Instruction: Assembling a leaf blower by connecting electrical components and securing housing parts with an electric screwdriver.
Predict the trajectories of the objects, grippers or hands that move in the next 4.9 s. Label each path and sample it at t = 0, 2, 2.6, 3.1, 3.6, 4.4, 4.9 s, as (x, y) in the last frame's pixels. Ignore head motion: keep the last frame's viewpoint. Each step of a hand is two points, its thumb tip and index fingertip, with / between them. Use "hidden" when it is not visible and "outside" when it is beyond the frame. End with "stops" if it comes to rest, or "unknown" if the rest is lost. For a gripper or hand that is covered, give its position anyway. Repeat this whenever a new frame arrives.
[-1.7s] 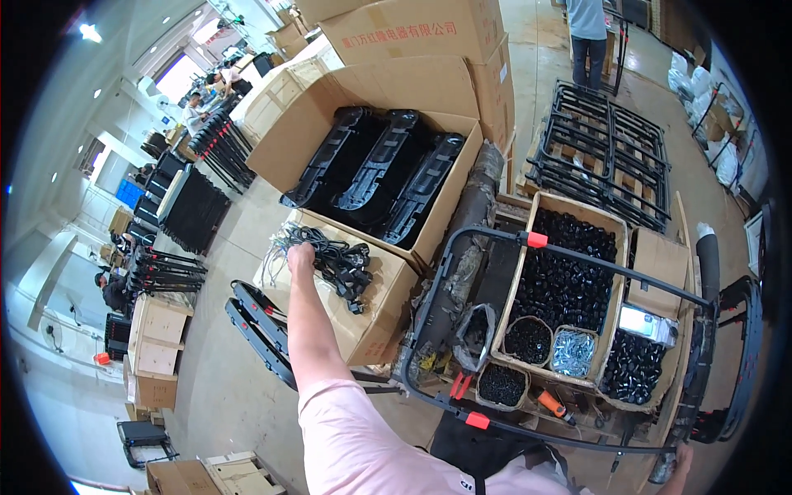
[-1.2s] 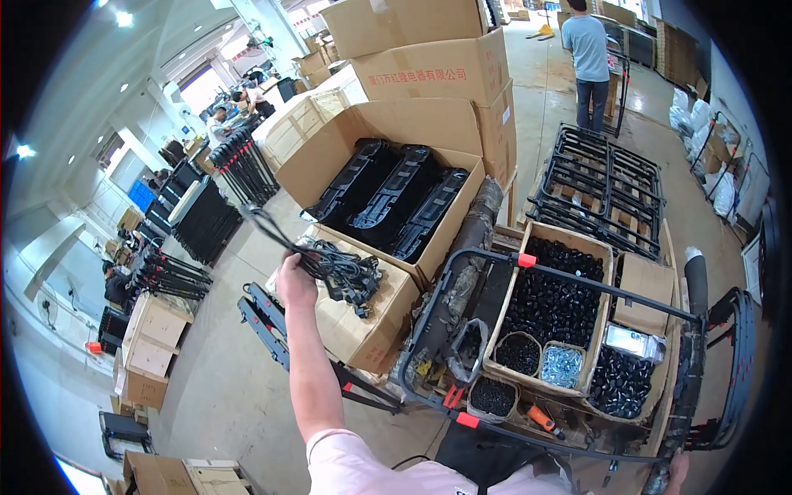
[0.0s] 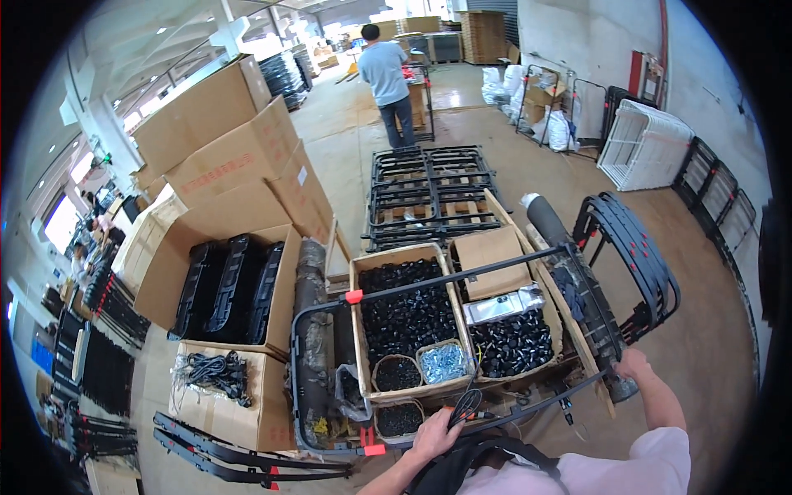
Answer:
black power cord: (463, 407) (472, 408) (466, 411) (439, 403) (446, 384) (434, 443) outside
left hand: (463, 423)/(454, 418) (469, 426)/(460, 419) (465, 429)/(458, 419) (450, 419)/(445, 416) (456, 394)/(463, 408) (445, 458)/(447, 463) (325, 467)/(311, 453)
right hand: (618, 362)/(628, 367) (618, 358)/(627, 362) (615, 362)/(626, 362) (576, 361)/(585, 361) (456, 325)/(449, 337) (437, 292)/(433, 310) (366, 461)/(380, 479)

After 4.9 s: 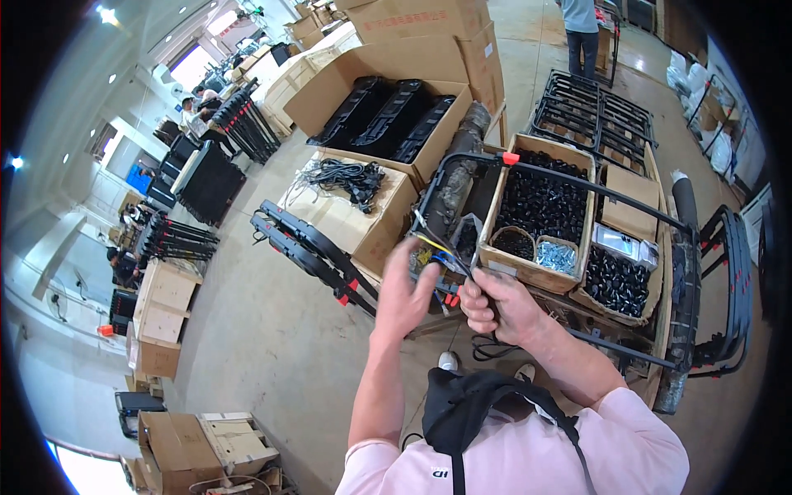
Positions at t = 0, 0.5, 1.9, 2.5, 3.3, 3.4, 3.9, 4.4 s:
black power cord: (493, 340) (436, 314) (439, 334) (433, 329) (432, 323) (433, 322) (428, 325) (421, 310)
left hand: (431, 268)/(423, 251) (399, 270)/(422, 267) (430, 300)/(436, 303) (429, 296)/(432, 300) (416, 294)/(421, 297) (408, 300)/(413, 302) (425, 340)/(427, 343) (412, 326)/(418, 332)
right hand: (480, 269)/(481, 294) (436, 302)/(435, 323) (444, 328)/(442, 342) (437, 325)/(435, 339) (435, 316)/(431, 325) (435, 309)/(429, 316) (432, 306)/(436, 309) (435, 269)/(440, 280)

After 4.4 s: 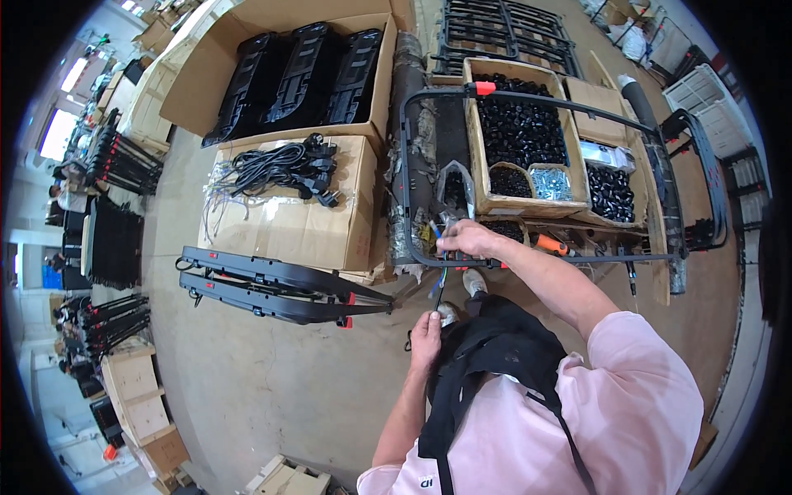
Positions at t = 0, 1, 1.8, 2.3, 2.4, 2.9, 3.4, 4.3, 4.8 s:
black power cord: (441, 292) (430, 252) (438, 252) (443, 247) (444, 247) (443, 247) (438, 243) (442, 244) (443, 250)
small black cord clip: hidden hidden hidden hidden hidden (448, 196) (467, 215) (467, 287) (448, 278)
left hand: (437, 313)/(443, 315) (441, 278)/(445, 279) (447, 274)/(453, 278) (450, 275)/(457, 278) (450, 275)/(457, 277) (451, 271)/(457, 275) (449, 271)/(455, 275) (446, 275)/(448, 278) (445, 276)/(447, 279)
right hand: (440, 241)/(446, 250) (417, 210)/(421, 218) (457, 192)/(458, 192) (458, 209)/(461, 210) (457, 206)/(460, 206) (451, 197)/(450, 198) (470, 212)/(467, 212) (471, 286)/(468, 285) (453, 272)/(446, 277)

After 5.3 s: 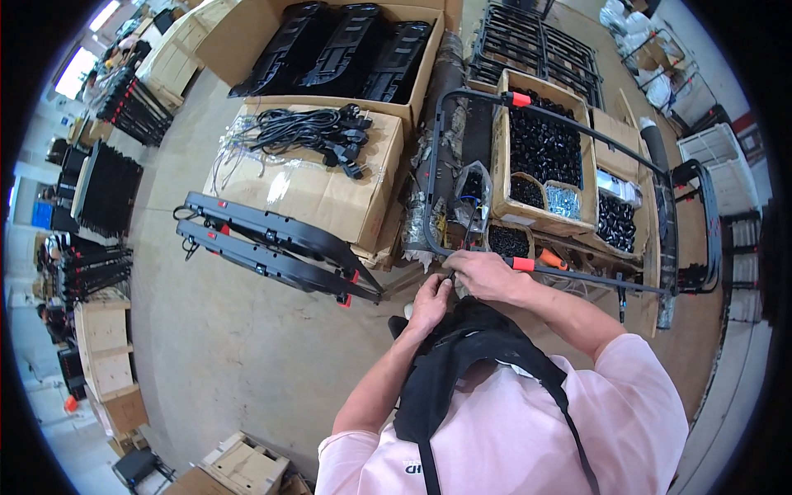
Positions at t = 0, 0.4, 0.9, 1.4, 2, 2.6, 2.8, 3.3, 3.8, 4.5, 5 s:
black power cord: (450, 273) (445, 276) (445, 276) (440, 277) (444, 280) (458, 275) (450, 273) (450, 268) (437, 269) (449, 259) (447, 236)
red-handled pliers: (465, 247) (465, 247) (465, 247) (465, 247) (465, 247) (473, 247) (461, 282) (475, 297) (468, 300) (473, 306) (465, 303)
left hand: (447, 282)/(449, 284) (443, 285)/(446, 281) (444, 284)/(447, 281) (442, 284)/(445, 281) (441, 285)/(443, 285) (449, 286)/(451, 290) (444, 283)/(448, 287) (448, 276)/(452, 279) (440, 274)/(443, 278) (449, 257)/(449, 268) (463, 235)/(449, 231)
right hand: (459, 275)/(450, 263) (457, 274)/(448, 268) (455, 278)/(452, 268) (451, 280)/(445, 272) (453, 291)/(451, 278) (466, 258)/(479, 246) (461, 299)/(466, 301) (472, 315)/(476, 297) (467, 315)/(470, 287) (455, 325)/(479, 284) (448, 316)/(464, 280)

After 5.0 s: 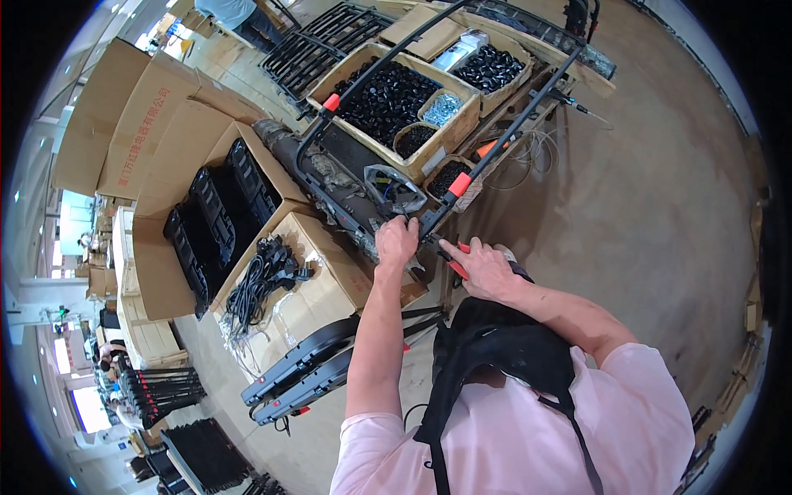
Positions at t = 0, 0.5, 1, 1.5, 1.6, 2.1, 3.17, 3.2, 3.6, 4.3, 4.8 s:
black power cord: (412, 230) (421, 229) (429, 238) (424, 234) (424, 232) (405, 199) (367, 179) stops
red-handled pliers: (453, 257) (452, 251) (459, 251) (470, 248) (473, 238) (451, 224) (443, 222) stops
black vented housing cover: (189, 254) (189, 254) (189, 254) (189, 254) (189, 254) (189, 254) (193, 248) (192, 247) (186, 219) (359, 189) (355, 191)
left hand: (416, 217)/(407, 226) (415, 213)/(410, 225) (414, 213)/(409, 224) (410, 212)/(407, 224) (411, 213)/(408, 226) (417, 220)/(413, 231) (212, 283)/(206, 281) (209, 280)/(204, 279) (211, 262)/(206, 265) (398, 247)/(377, 253) (396, 254)/(378, 254)
right hand: (470, 275)/(447, 242) (458, 274)/(446, 245) (470, 278)/(448, 243) (491, 263)/(481, 247) (489, 259)/(486, 249) (453, 238)/(456, 244) (558, 159)/(556, 159) (555, 153)/(552, 153) (396, 129)/(392, 126) (385, 203)/(384, 207) (384, 209)/(385, 212)

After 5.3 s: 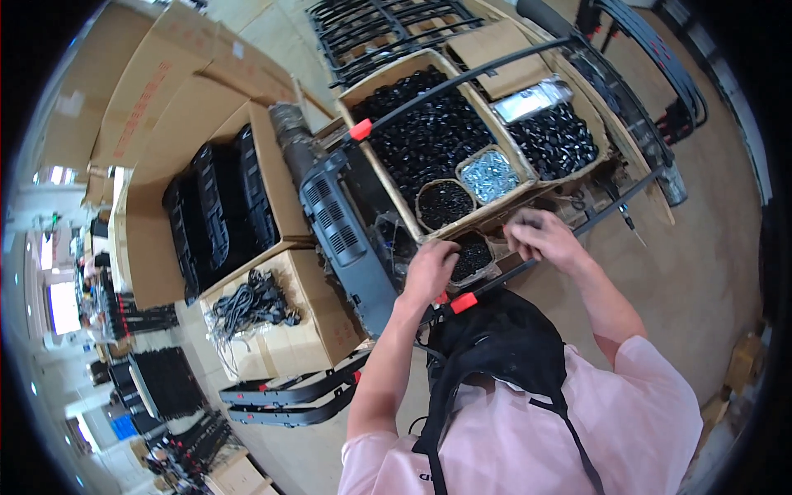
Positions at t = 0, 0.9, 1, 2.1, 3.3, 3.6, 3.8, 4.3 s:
orange power screwdriver: (519, 231) (519, 231) (524, 230) (582, 280) (434, 275) (387, 279) (356, 276) (305, 259)
handful of small black screws: hidden (460, 260) (464, 263) (467, 259) (409, 275) (390, 276) (376, 273) (393, 277)
left hand: (452, 258)/(453, 249) (464, 268)/(465, 258) (463, 266)/(462, 259) (472, 248)/(479, 247) (383, 268)/(398, 263) (365, 269)/(378, 263) (354, 267)/(365, 259) (377, 268)/(388, 259)
right hand: (513, 231)/(510, 237) (499, 238)/(495, 244) (498, 231)/(494, 238) (563, 284)/(567, 265) (434, 282)/(420, 246) (400, 285)/(384, 248) (374, 282)/(358, 245) (324, 266)/(313, 237)

